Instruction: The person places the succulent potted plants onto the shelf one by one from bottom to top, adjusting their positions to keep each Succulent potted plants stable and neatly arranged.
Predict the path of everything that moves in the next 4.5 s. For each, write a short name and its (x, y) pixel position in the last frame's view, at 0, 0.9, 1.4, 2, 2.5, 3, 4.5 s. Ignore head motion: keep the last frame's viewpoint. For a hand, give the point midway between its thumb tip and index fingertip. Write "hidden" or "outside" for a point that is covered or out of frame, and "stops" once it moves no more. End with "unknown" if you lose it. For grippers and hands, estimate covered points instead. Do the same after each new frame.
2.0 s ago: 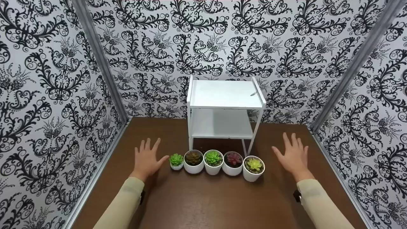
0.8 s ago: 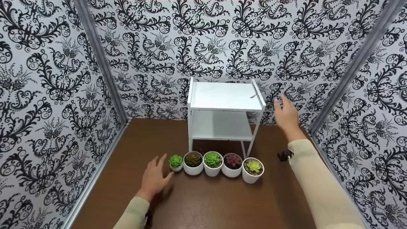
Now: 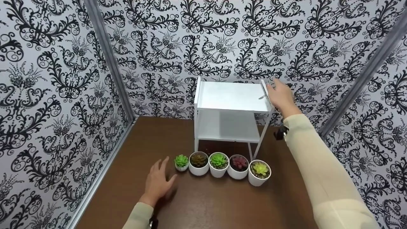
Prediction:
left hand: (173, 168) (172, 167) (172, 167) (177, 162) (181, 162) stops
right hand: (272, 81) (265, 89) (263, 89) stops

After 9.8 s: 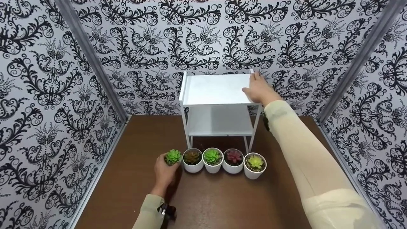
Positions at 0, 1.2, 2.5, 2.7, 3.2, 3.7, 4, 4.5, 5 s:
small green succulent in a small white pot: (173, 158) (179, 154) (187, 144) (189, 143) (191, 140) (191, 138) (190, 137) (191, 134) (192, 133)
left hand: (175, 160) (181, 157) (188, 147) (190, 146) (192, 143) (193, 141) (192, 141) (193, 138) (194, 136)

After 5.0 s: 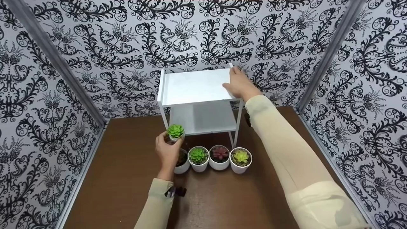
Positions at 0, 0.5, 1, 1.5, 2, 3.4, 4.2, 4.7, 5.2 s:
small green succulent in a small white pot: (176, 133) (176, 132) (176, 130) (177, 129) (176, 128) (177, 125) stops
left hand: (177, 136) (177, 136) (178, 136) (178, 135) (178, 135) (174, 135) (172, 143) (169, 150) (168, 157)

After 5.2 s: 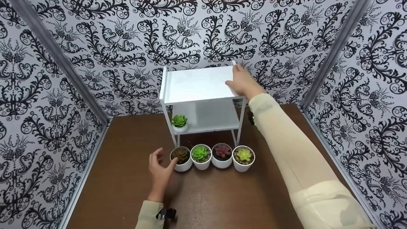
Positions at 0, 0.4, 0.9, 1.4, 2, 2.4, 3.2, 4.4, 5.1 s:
left hand: (171, 155) (172, 159) (174, 162) (177, 161) stops

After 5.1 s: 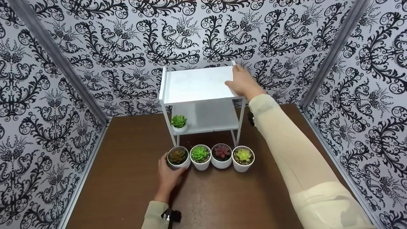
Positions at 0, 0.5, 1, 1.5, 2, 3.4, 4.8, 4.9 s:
orange-brown succulent in a round white pot: (178, 158) (177, 159) (177, 159) (177, 158) (179, 156) (189, 144) (193, 135) (193, 135)
left hand: (178, 162) (177, 163) (177, 163) (177, 163) (179, 161) (188, 148) (193, 140) (193, 139)

